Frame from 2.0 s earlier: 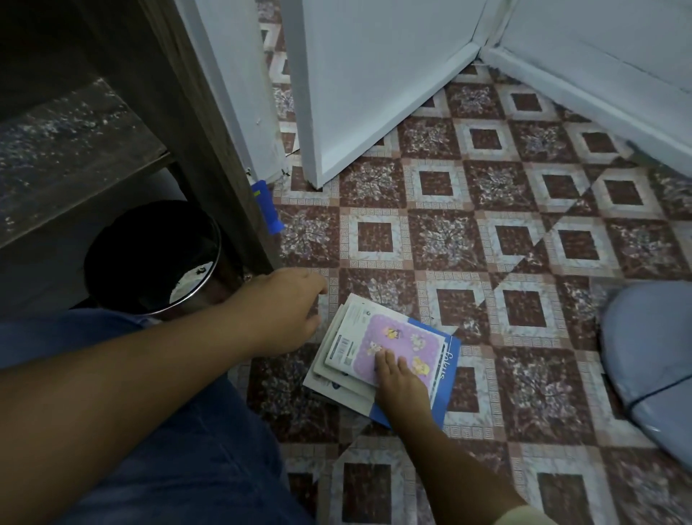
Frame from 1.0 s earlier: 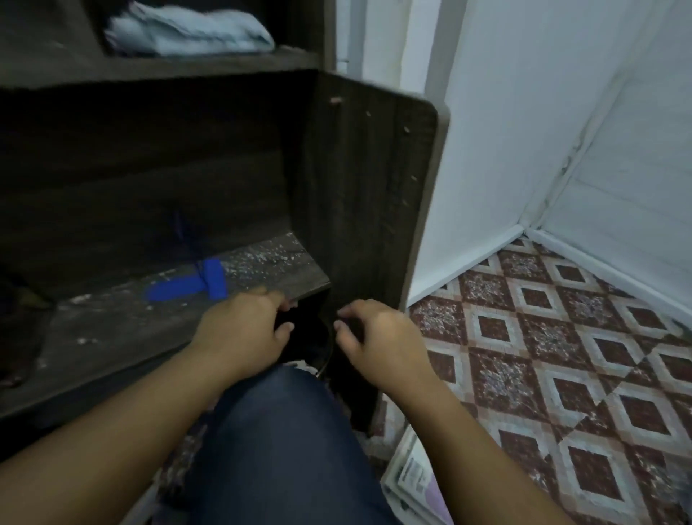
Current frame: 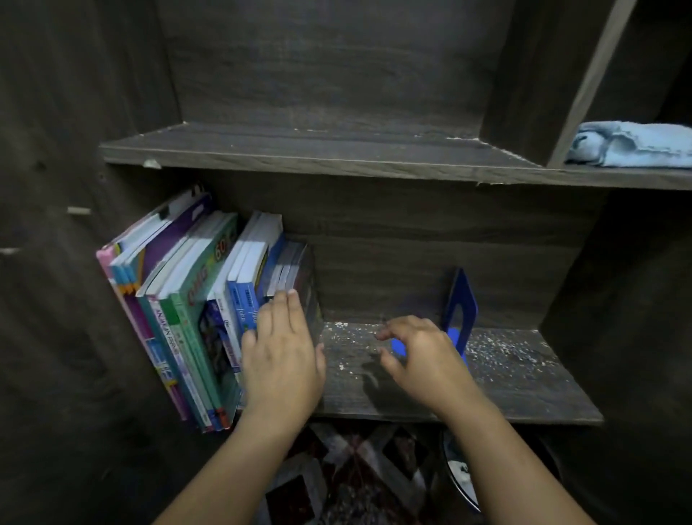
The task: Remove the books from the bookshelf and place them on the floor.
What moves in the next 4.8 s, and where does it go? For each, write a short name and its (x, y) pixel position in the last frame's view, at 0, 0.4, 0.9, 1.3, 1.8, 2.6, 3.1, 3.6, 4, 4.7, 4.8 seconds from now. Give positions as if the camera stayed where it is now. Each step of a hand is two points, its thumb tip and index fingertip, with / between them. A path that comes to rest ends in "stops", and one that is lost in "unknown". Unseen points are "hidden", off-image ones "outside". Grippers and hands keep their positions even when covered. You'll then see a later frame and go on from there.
pair of small red and black books: (304, 284) (311, 278) (322, 292) (402, 298) (398, 321) (676, 472) outside outside outside outside outside
left hand: (319, 354)/(285, 301) (306, 337)/(299, 294) (315, 317)/(299, 323) (357, 333)/(353, 306) (332, 340)/(343, 311) (558, 409)/(550, 406) outside outside outside outside outside
right hand: (379, 349)/(378, 337) (388, 351)/(384, 341) (385, 351)/(381, 342) (397, 329)/(412, 266) (453, 330)/(441, 297) (601, 436)/(596, 391) outside outside outside outside outside

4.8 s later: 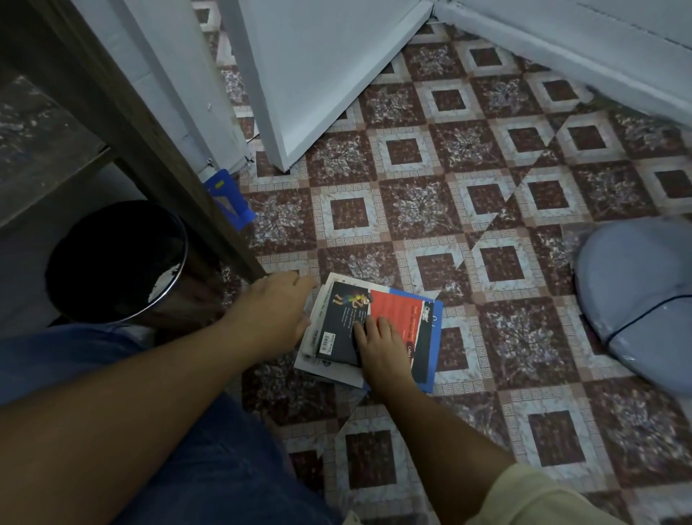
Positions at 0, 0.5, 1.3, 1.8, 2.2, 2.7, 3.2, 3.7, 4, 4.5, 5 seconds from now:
pair of small red and black books: (374, 326) (379, 324) (500, 346) (488, 384) (490, 381) (480, 392) stops
left hand: (315, 310)/(319, 275) (320, 317)/(325, 279) (391, 300)/(400, 262) (452, 349)/(469, 319) (428, 348)/(445, 316) (323, 262)/(326, 226) outside unknown
right hand: (369, 384)/(365, 340) (363, 342)/(356, 314) (483, 339)/(490, 308) (461, 402)/(465, 363) (451, 400)/(463, 371) (373, 257)/(372, 247) outside unknown

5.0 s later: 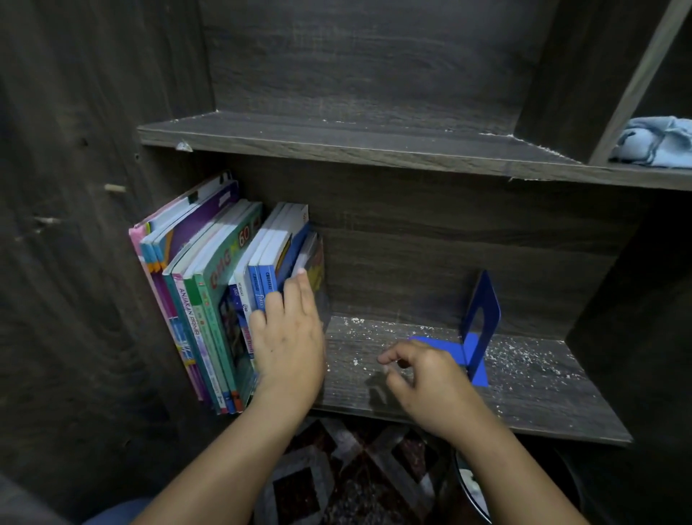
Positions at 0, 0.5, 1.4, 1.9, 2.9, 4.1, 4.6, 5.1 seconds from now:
yellow and black book: (311, 273) (334, 294) (654, 454) outside outside hidden hidden hidden
pair of blue and white Fokus textbooks: (277, 265) (277, 265) (277, 265) (277, 265) (277, 265) (277, 265) (277, 265) (298, 271)
left hand: (314, 324)/(294, 271) (304, 327)/(302, 301) (688, 466)/outside outside outside (446, 353)/(429, 331) (307, 330)/(272, 275) (298, 301)/(269, 265)
right hand: (383, 367)/(376, 357) (381, 370)/(371, 362) outside outside outside (517, 364)/(507, 347) (391, 353)/(385, 348) (400, 366)/(392, 360)

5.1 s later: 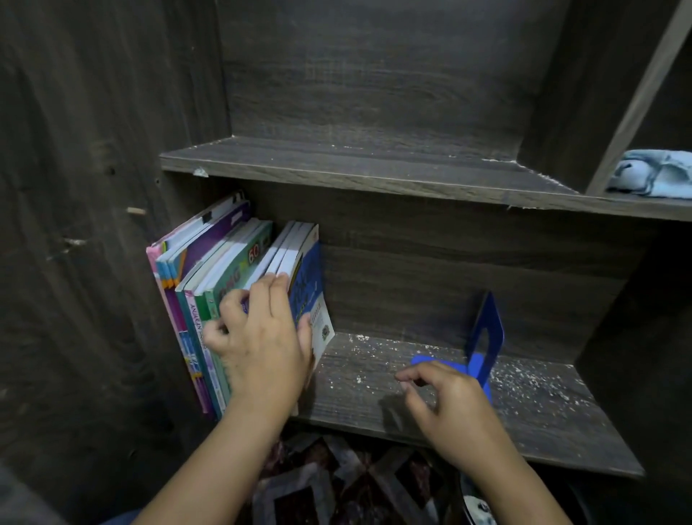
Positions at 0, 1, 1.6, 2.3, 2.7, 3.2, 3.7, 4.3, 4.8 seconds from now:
pair of blue and white Fokus textbooks: (303, 290) (322, 295) (384, 334) (380, 335) (427, 364) outside hidden outside outside
left hand: (303, 319)/(276, 283) (320, 314)/(305, 306) (376, 356)/(397, 319) (330, 337)/(339, 315) (385, 349)/(398, 335) outside unknown
right hand: (401, 387)/(393, 380) (391, 394)/(384, 387) (429, 367)/(452, 297) (449, 366)/(460, 330) (479, 429)/(474, 361) outside unknown

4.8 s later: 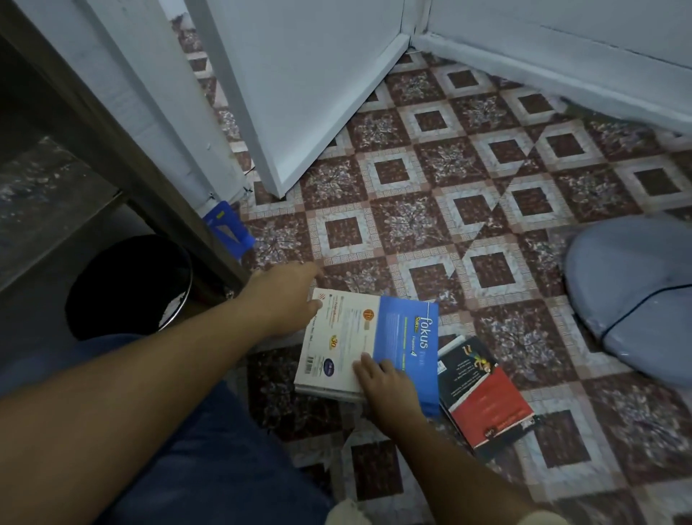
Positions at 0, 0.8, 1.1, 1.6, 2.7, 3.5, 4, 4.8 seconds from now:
pair of blue and white Fokus textbooks: (370, 346) (347, 377) stops
left hand: (324, 297)/(322, 270) (278, 302)/(277, 277) (150, 298)/(147, 271) outside unknown
right hand: (371, 423)/(363, 376) (324, 328)/(330, 312) (216, 292)/(226, 278) outside outside outside outside unknown

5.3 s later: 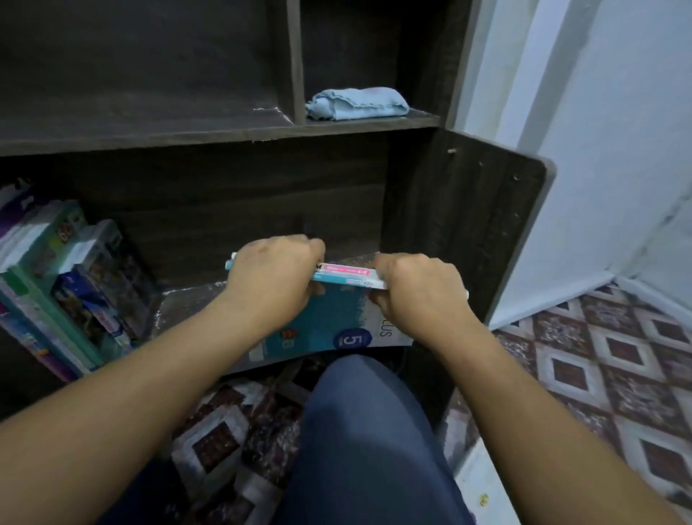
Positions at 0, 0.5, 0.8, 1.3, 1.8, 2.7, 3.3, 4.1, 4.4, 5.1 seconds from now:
white and teal PBD Plus workbooks: (341, 303) (527, 392) (556, 430) (558, 494) (552, 508) (480, 467) hidden hidden hidden hidden
bunch of small dark blue books: (110, 287) (110, 287) (110, 287) (110, 287) (110, 287) (110, 287) (110, 287) (110, 287) (123, 260) (140, 265)
left hand: (326, 279)/(317, 256) (506, 364)/(509, 335) (524, 404)/(530, 390) (531, 435)/(531, 428) (511, 447)/(507, 434) (341, 303)/(337, 295) (145, 281)/(135, 269) (143, 287)/(74, 253) (137, 293)/(87, 262) (135, 283)/(90, 264)
right hand: (368, 282)/(370, 265) (533, 377)/(519, 362) (569, 431)/(551, 413) (535, 522)/(526, 475) outside/(514, 516) (379, 287)/(376, 272) (195, 274)/(189, 260) (237, 303)/(232, 295) (236, 306)/(229, 298) (233, 309)/(228, 303)

